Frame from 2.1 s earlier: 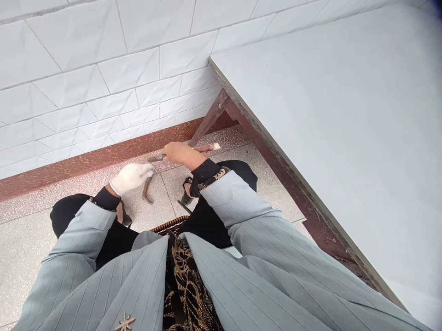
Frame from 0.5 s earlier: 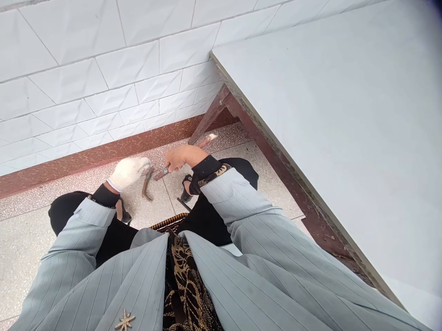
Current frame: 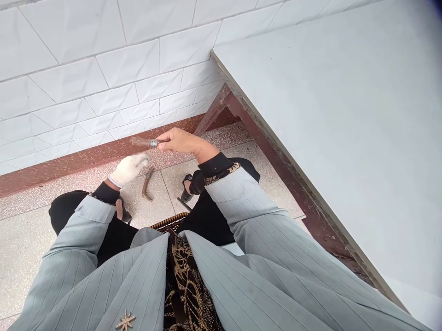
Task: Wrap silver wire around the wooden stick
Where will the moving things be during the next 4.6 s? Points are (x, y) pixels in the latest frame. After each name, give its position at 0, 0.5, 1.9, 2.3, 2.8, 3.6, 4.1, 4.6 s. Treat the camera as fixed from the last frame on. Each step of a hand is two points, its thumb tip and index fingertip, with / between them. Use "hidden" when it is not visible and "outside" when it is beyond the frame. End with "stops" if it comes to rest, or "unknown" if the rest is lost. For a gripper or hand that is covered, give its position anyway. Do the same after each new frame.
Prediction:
straight wooden stick: (169, 144) (180, 148) (182, 149) (174, 166) (169, 146) (172, 168) (169, 148) hidden
silver wire: (153, 144) (156, 150) (158, 151) (157, 174) (153, 146) (156, 176) (153, 148) (158, 172)
left hand: (147, 162)/(147, 166) (149, 167)/(146, 170) (145, 164)/(145, 164) (136, 157)/(139, 156) (149, 163)/(150, 168) (149, 168)/(150, 172) (150, 163)/(149, 168) (145, 165)/(145, 166)
right hand: (159, 150)/(160, 153) (161, 153)/(163, 154) (165, 152)/(165, 154) (166, 176)/(166, 179) (158, 150)/(156, 152) (164, 179)/(164, 182) (157, 153)/(157, 157) unknown

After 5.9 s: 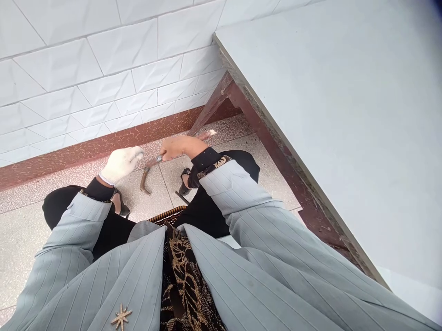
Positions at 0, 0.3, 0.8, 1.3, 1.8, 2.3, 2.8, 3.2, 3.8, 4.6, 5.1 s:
straight wooden stick: (179, 149) (168, 160) (167, 133) (175, 155) (168, 128) (177, 141) (165, 164) (166, 141) (176, 157) (168, 138) (174, 158)
silver wire: (157, 159) (155, 167) (152, 129) (155, 166) (155, 122) (153, 143) (152, 171) (149, 140) (155, 169) (151, 138) (154, 168)
left hand: (138, 155)/(140, 157) (137, 153)/(139, 156) (148, 159)/(146, 166) (143, 158)/(141, 161) (153, 160)/(154, 167) (145, 162)/(144, 164) (138, 156)/(140, 160) (153, 165)/(153, 171) (147, 166)/(144, 169) (151, 159)/(149, 166) (147, 162)/(146, 165)
right hand: (165, 159)/(166, 162) (162, 170)/(160, 173) (157, 135)/(158, 138) (163, 166)/(165, 168) (154, 126)/(160, 131) (161, 146)/(162, 149) (160, 176)/(164, 176) (156, 143)/(159, 147) (163, 169)/(168, 171) (158, 140)/(161, 144) (161, 169)/(166, 172)

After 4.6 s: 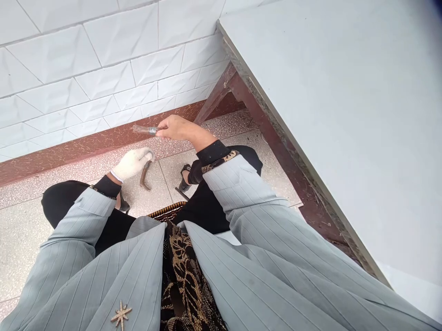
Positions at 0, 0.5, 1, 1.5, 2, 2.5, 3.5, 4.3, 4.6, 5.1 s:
straight wooden stick: (168, 133) (175, 153) (169, 126) (176, 137) (167, 157) (164, 136) (168, 154) (175, 143) (175, 152) (166, 156)
silver wire: (151, 132) (154, 164) (155, 123) (153, 140) (149, 167) (147, 135) (150, 164) (152, 146) (153, 162) (150, 164)
right hand: (159, 135)/(161, 139) (162, 165)/(166, 167) (154, 131)/(161, 135) (160, 142)/(162, 144) (158, 168)/(163, 169) (154, 139)/(157, 143) (159, 166)/(163, 168) (159, 149)/(161, 148) (161, 163)/(165, 164) (158, 166)/(162, 167)

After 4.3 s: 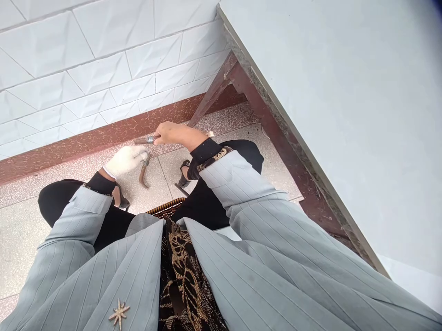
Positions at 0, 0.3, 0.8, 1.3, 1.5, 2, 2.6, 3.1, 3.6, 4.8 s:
straight wooden stick: (173, 138) (173, 147) (164, 151) (163, 128) (172, 137) (167, 151) (163, 153) (162, 133) (166, 152) hidden
silver wire: (149, 142) (151, 158) (148, 160) (148, 127) (149, 138) (147, 161) (146, 163) (145, 133) (147, 163) (149, 160)
right hand: (157, 144)/(159, 143) (159, 159)/(163, 160) (156, 162)/(160, 164) (154, 132)/(156, 135) (156, 142)/(159, 141) (157, 162)/(159, 165) (155, 164)/(159, 165) (151, 137)/(155, 140) (155, 164)/(159, 165) unknown

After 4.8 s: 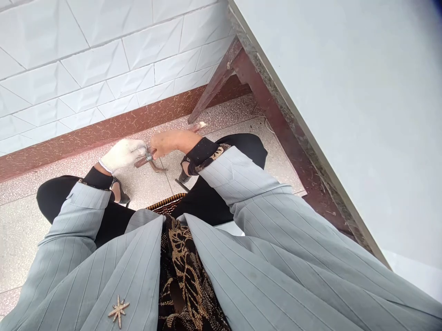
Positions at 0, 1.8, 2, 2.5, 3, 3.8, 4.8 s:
straight wooden stick: hidden (161, 151) (159, 139) (172, 139) (165, 147) (168, 135) (158, 138)
silver wire: (148, 155) (146, 159) (143, 143) (149, 146) (147, 157) (146, 137) (139, 139)

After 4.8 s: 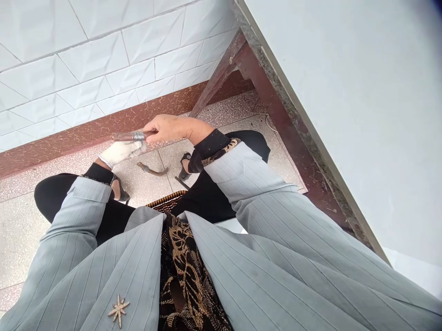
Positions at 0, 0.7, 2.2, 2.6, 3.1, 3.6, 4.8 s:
straight wooden stick: (157, 134) (169, 136) (169, 130) (163, 144) (160, 127) (173, 139) hidden
silver wire: (139, 136) (146, 139) (147, 133) (146, 151) (144, 128) (152, 149) (152, 138)
left hand: (143, 144)/(143, 149) (148, 150)/(146, 156) (145, 145)/(146, 149) (142, 143)/(144, 147) (152, 147)/(152, 152) (146, 149)/(145, 153) (149, 151)/(150, 155)
right hand: (151, 141)/(153, 144) (153, 141)/(154, 139) (156, 135)/(160, 138) (157, 152)/(163, 153) (153, 136)/(159, 140) (161, 150)/(166, 150) unknown

